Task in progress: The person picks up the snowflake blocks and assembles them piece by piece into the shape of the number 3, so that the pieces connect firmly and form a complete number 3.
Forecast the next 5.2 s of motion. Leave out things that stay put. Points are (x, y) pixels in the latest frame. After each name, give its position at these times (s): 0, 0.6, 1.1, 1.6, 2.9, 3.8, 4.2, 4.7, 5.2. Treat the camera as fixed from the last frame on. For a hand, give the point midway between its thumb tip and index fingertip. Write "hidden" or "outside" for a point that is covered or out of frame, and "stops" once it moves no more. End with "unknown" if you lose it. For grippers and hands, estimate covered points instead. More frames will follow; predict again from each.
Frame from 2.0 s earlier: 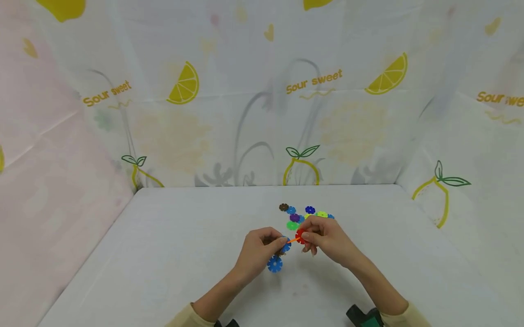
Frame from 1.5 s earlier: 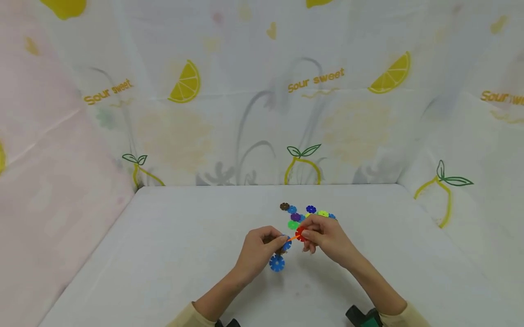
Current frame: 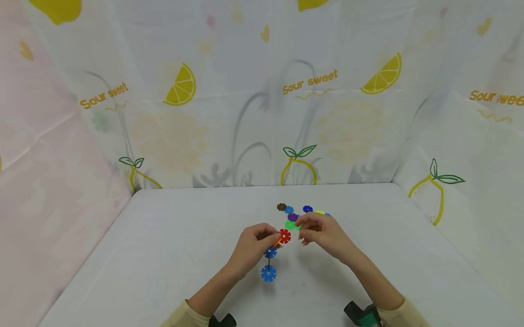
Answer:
green snowflake block: hidden (329, 243) (328, 242) (327, 242) (303, 236) (295, 237) (294, 237) (293, 235) (291, 232)
right hand: (294, 231) (314, 231) (320, 240) (322, 244) (302, 240) (291, 243) (291, 243) (289, 241) (293, 233)

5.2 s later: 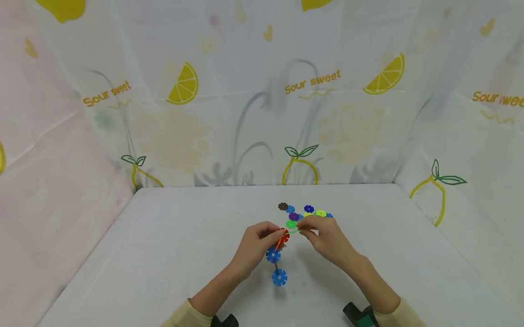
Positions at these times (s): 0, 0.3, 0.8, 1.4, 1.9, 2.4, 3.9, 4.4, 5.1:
orange snowflake block: (311, 225) (311, 225) (311, 225) (315, 235) (316, 243) (321, 247) (306, 229) (303, 229) (299, 232)
right hand: (294, 232) (305, 229) (310, 238) (309, 240) (310, 244) (315, 250) (300, 229) (296, 230) (294, 232)

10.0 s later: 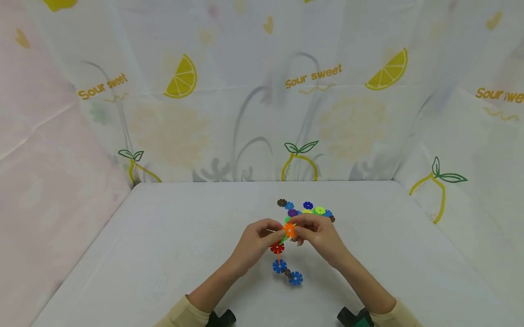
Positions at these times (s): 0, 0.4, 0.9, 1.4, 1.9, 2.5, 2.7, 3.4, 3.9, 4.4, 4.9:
white snowflake block: hidden hidden hidden (324, 227) (324, 227) (321, 234) (321, 235) (313, 229) (301, 226) (297, 230) (297, 231)
right hand: (287, 227) (288, 229) (304, 222) (318, 227) (318, 230) (317, 237) (317, 239) (311, 233) (299, 232) (294, 237) (292, 237)

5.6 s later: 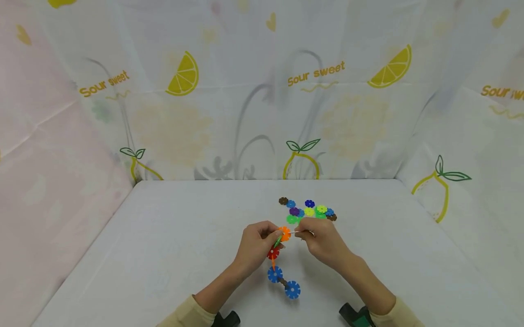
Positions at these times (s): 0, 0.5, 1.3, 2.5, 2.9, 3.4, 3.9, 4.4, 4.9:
green snowflake block: (302, 221) (302, 221) (302, 221) (308, 232) (309, 237) (314, 242) (310, 241) (304, 228) (304, 224)
right hand: (291, 236) (289, 234) (298, 224) (304, 239) (305, 240) (307, 246) (305, 241) (297, 230) (298, 224)

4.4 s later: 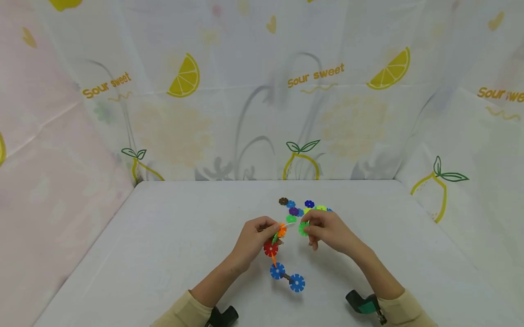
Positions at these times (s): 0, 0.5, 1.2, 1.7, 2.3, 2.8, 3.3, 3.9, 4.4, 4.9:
chain of blue, brown, orange and red snowflake blocks: (278, 270) (279, 270) (277, 272) (275, 272) (273, 273) (275, 272) (283, 270) (288, 279) stops
green snowflake block: (275, 239) (276, 239) (277, 241) (276, 243) (276, 244) (277, 243) (279, 242) (277, 251) (276, 259) (275, 260)
orange snowflake block: (282, 230) (283, 230) (285, 233) (284, 234) (284, 236) (284, 235) (285, 232) (279, 247) stops
white snowflake block: (291, 224) (291, 225) (294, 229) (293, 231) (293, 234) (292, 233) (293, 228) (289, 236) (286, 242) (284, 243)
green snowflake block: (304, 228) (304, 224) (303, 228) (304, 229) (301, 231) (300, 230) (300, 224) (294, 234) stops
left hand: (276, 228) (277, 228) (279, 231) (280, 232) (280, 234) (280, 232) (280, 231) (285, 235) stops

